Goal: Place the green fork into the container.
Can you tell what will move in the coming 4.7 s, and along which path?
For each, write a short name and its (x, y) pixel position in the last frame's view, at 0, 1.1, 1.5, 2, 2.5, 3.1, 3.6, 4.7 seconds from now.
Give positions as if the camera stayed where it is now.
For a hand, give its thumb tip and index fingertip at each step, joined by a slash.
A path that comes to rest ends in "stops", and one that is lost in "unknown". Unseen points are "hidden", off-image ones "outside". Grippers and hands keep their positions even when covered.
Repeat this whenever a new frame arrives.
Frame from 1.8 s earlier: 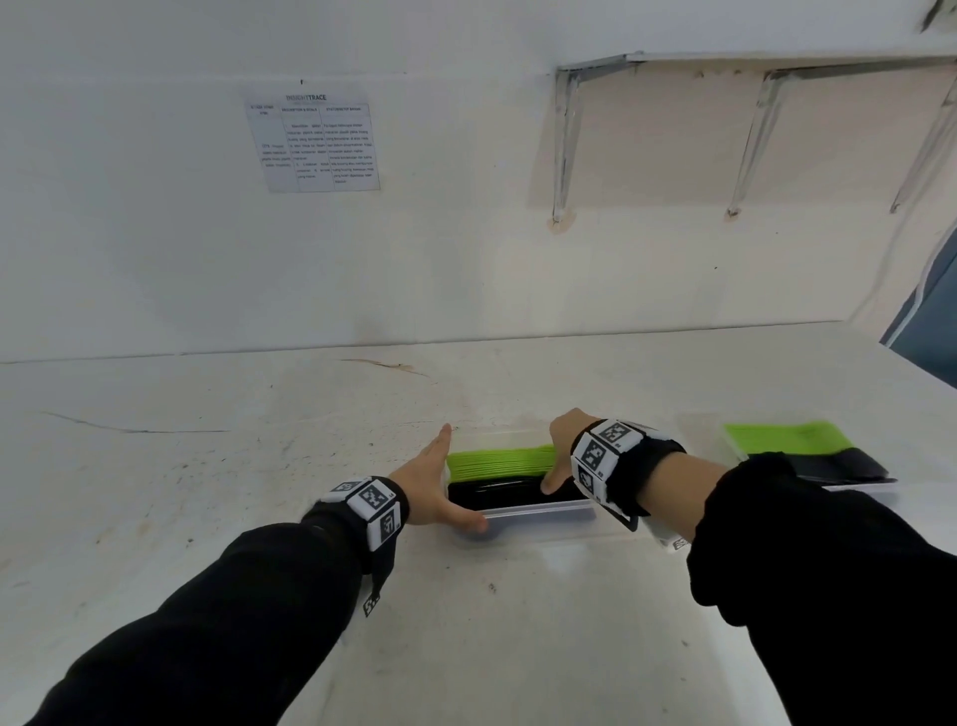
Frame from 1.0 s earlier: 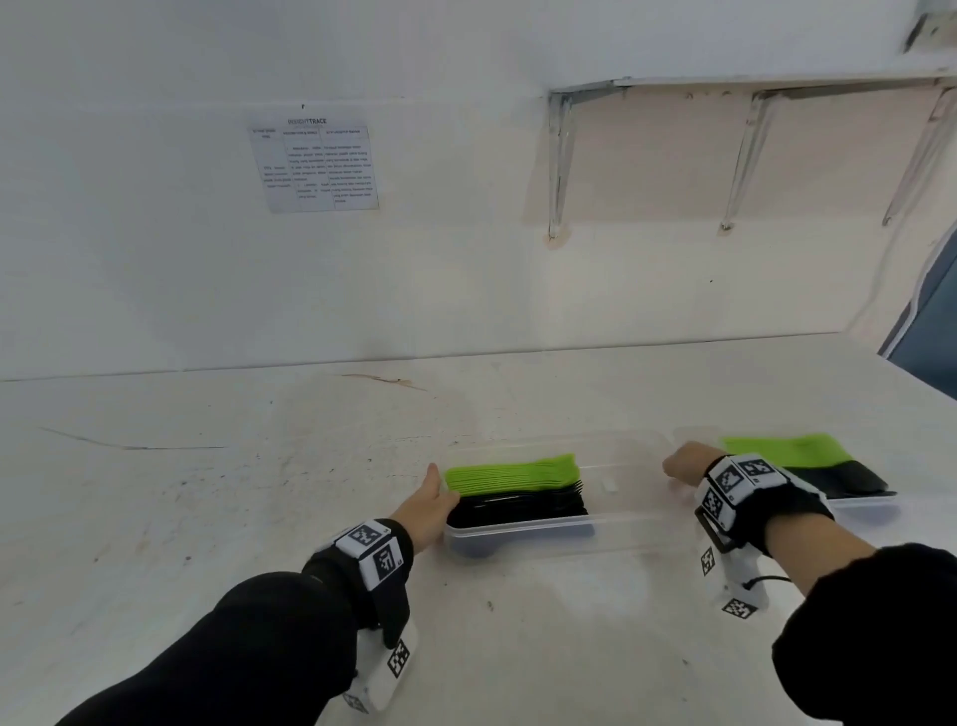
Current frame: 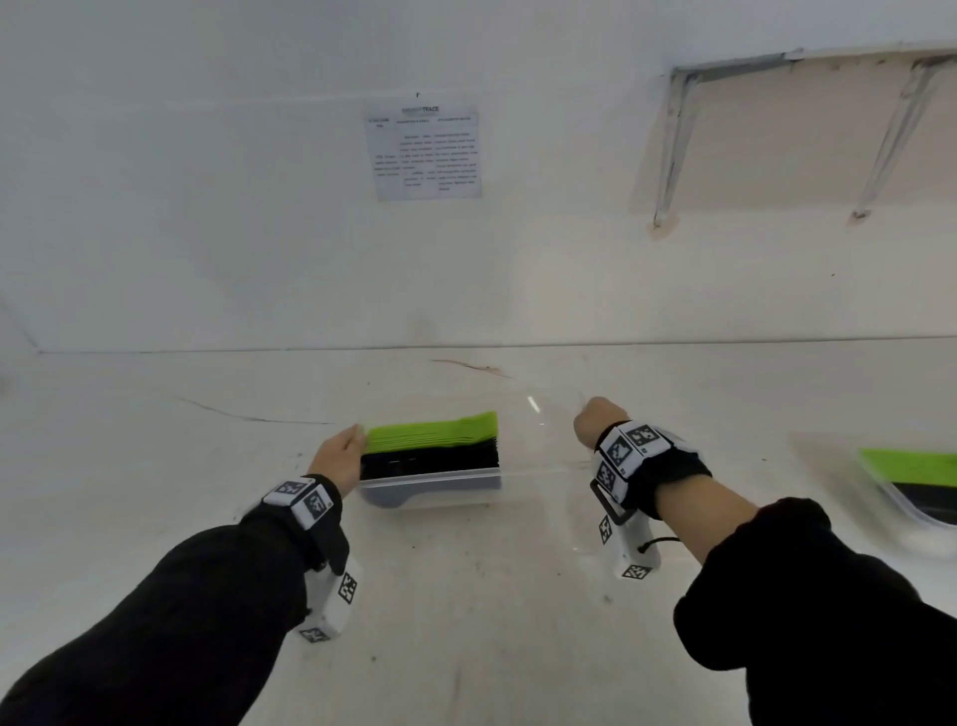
clear plastic container with green and black forks: (471, 454) (376, 477) stops
clear ribbed plastic lid: hidden (549, 473) (549, 473) (674, 519) (666, 466) (567, 372) (403, 397) (341, 459)
left hand: (365, 433)/(362, 434) (438, 399)/(440, 380) (583, 434)/(586, 453) (547, 480)/(555, 489) (540, 447)/(535, 430) (446, 396)/(448, 379) (282, 404)/(269, 404) (233, 465)/(235, 465)
right hand: (587, 418)/(590, 424) (626, 416)/(627, 445) (771, 452)/(758, 461) unknown

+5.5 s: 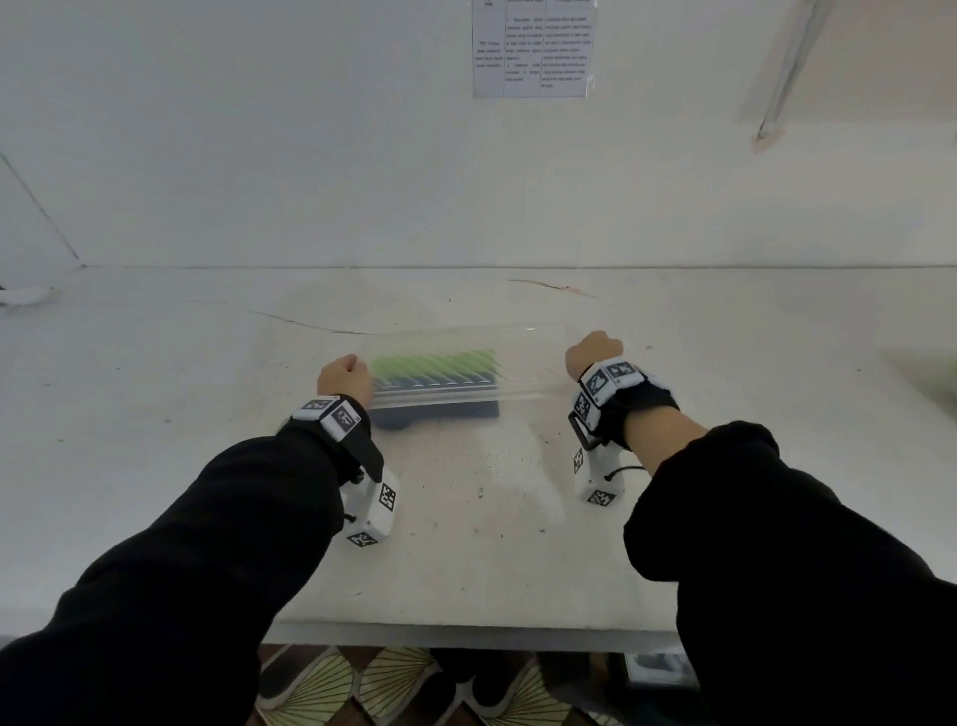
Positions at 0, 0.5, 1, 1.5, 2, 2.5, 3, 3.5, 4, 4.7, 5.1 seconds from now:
left hand: (355, 368)/(370, 380) (359, 359)/(351, 370) (409, 349)/(375, 326) (380, 341)/(356, 340) (361, 353)/(351, 402) (371, 392)/(366, 397) (368, 390)/(369, 396) (359, 387)/(362, 393) (377, 323)/(363, 348) (373, 334)/(358, 361) (383, 340)/(363, 368)
right hand: (577, 353)/(587, 349) (580, 362)/(582, 357) (540, 333)/(562, 312) (571, 329)/(583, 325) (589, 354)/(599, 334) (571, 368)/(587, 373) (574, 375)/(578, 382) (582, 373)/(589, 378) (583, 318)/(585, 330) (571, 323)/(580, 343) (568, 321)/(577, 342)

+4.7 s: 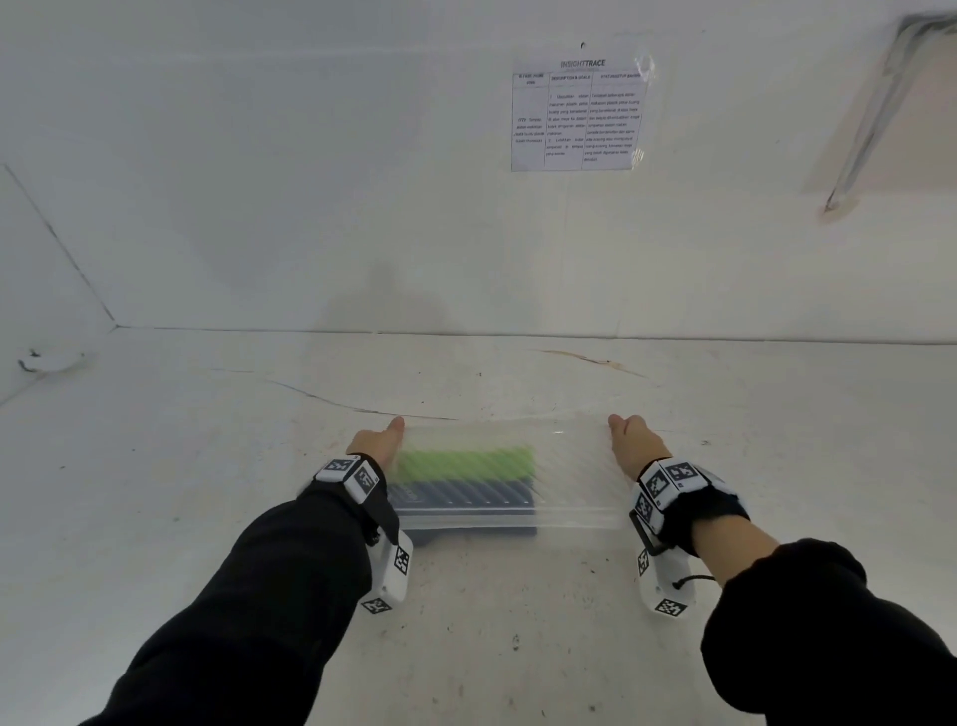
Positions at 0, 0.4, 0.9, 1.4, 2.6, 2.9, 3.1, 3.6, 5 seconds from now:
clear plastic container with green and black forks: (511, 497) (511, 497) (511, 497) (511, 497) (514, 497) (551, 425) (562, 372) (558, 355) (563, 355)
clear ribbed plastic lid: (511, 473) (508, 474) (507, 473) (507, 474) (515, 477) (552, 405) (562, 356) (558, 342) (563, 337)
left hand: (397, 423)/(380, 448) (408, 427)/(385, 453) (404, 433)/(391, 449) (403, 426)/(397, 447) (386, 470)/(382, 482) (437, 402)/(444, 422) (461, 351)/(466, 369) (471, 335)/(474, 352) outside
right hand: (617, 419)/(626, 439) (615, 417)/(624, 437) (614, 417)/(623, 438) (615, 416)/(624, 437) (635, 461)/(641, 451) (669, 398)/(666, 406) (663, 351)/(661, 360) (644, 336)/(641, 348) outside

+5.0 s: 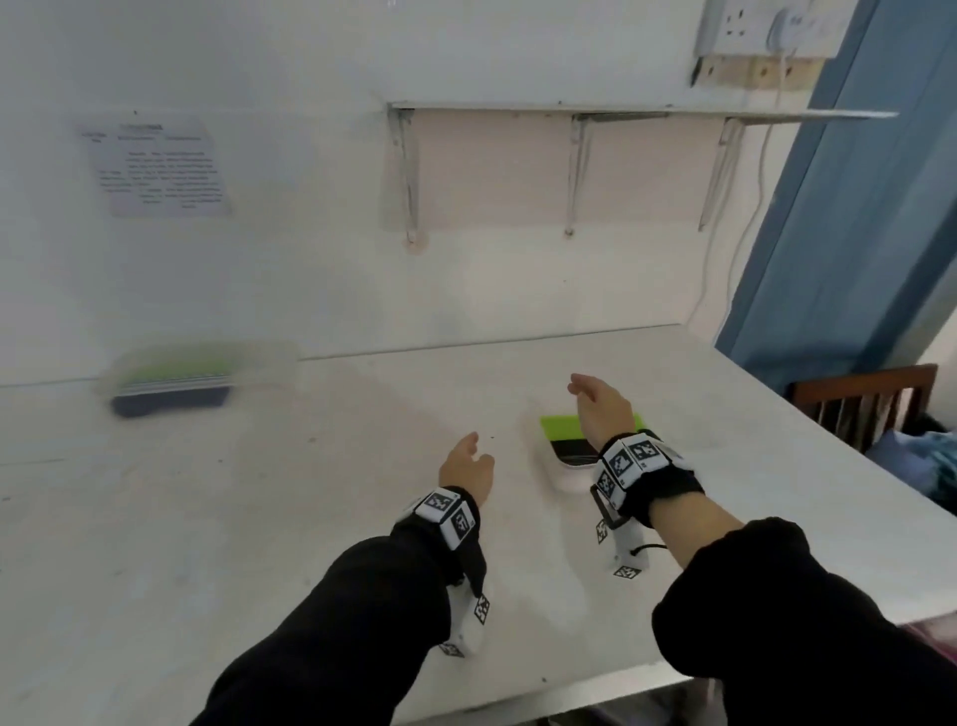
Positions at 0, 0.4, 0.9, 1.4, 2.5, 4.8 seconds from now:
clear plastic container with green and black spoons: (634, 434) (634, 434) (634, 442) (552, 441) (287, 481) (284, 485)
clear ribbed plastic lid: hidden hidden hidden hidden (544, 456) (255, 431)
left hand: (483, 457)/(472, 433) (531, 449)/(524, 458) (541, 438)/(538, 457) (447, 439)/(447, 454) (153, 490)/(164, 505) (113, 450)/(127, 453)
right hand: (586, 394)/(573, 378) (738, 398)/(724, 390) (721, 415)/(715, 440) (640, 415)/(637, 443) (404, 448)/(409, 454) (373, 423)/(385, 409)

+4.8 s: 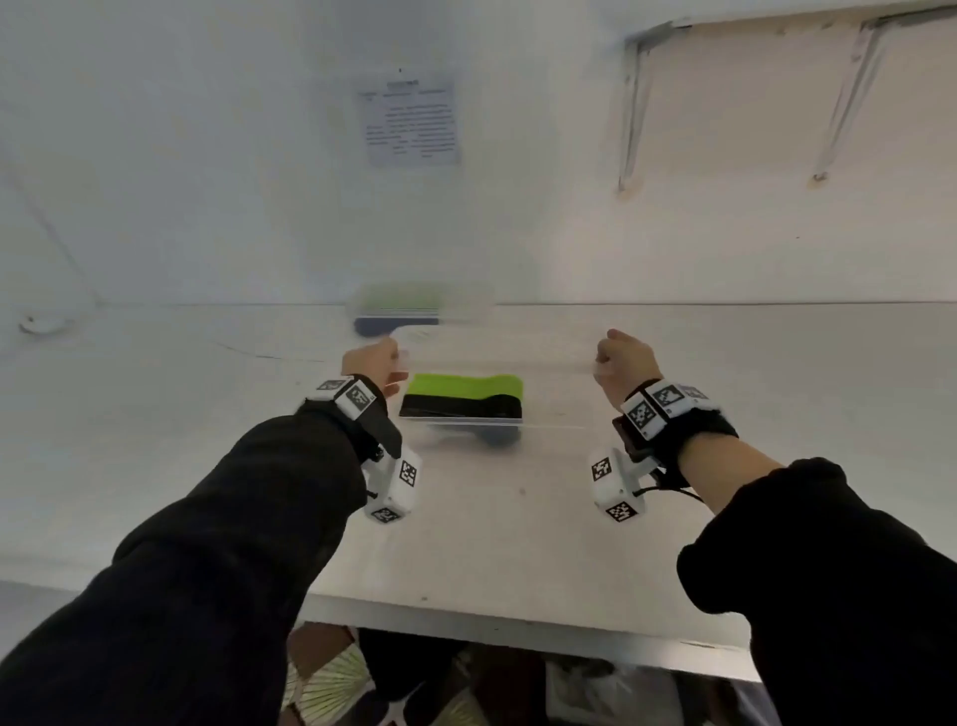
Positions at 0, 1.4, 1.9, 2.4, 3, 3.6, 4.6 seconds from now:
clear plastic container with green and black spoons: (499, 406) (499, 406) (499, 406) (499, 406) (499, 406) (500, 407) (591, 318)
clear ribbed plastic lid: (501, 350) (496, 392) (500, 387) (503, 392) (497, 390) (498, 389) (591, 302)
left hand: (389, 352)/(400, 355) (407, 397)/(396, 407) (414, 358)/(411, 373) (423, 366)/(415, 374) (407, 368)/(400, 399) (415, 373)/(405, 372) (527, 323)/(517, 321)
right hand: (592, 362)/(598, 352) (601, 396)/(609, 415) (602, 352)/(606, 380) (595, 357)/(605, 370) (602, 368)/(619, 386) (600, 371)/(611, 359) (677, 309)/(673, 318)

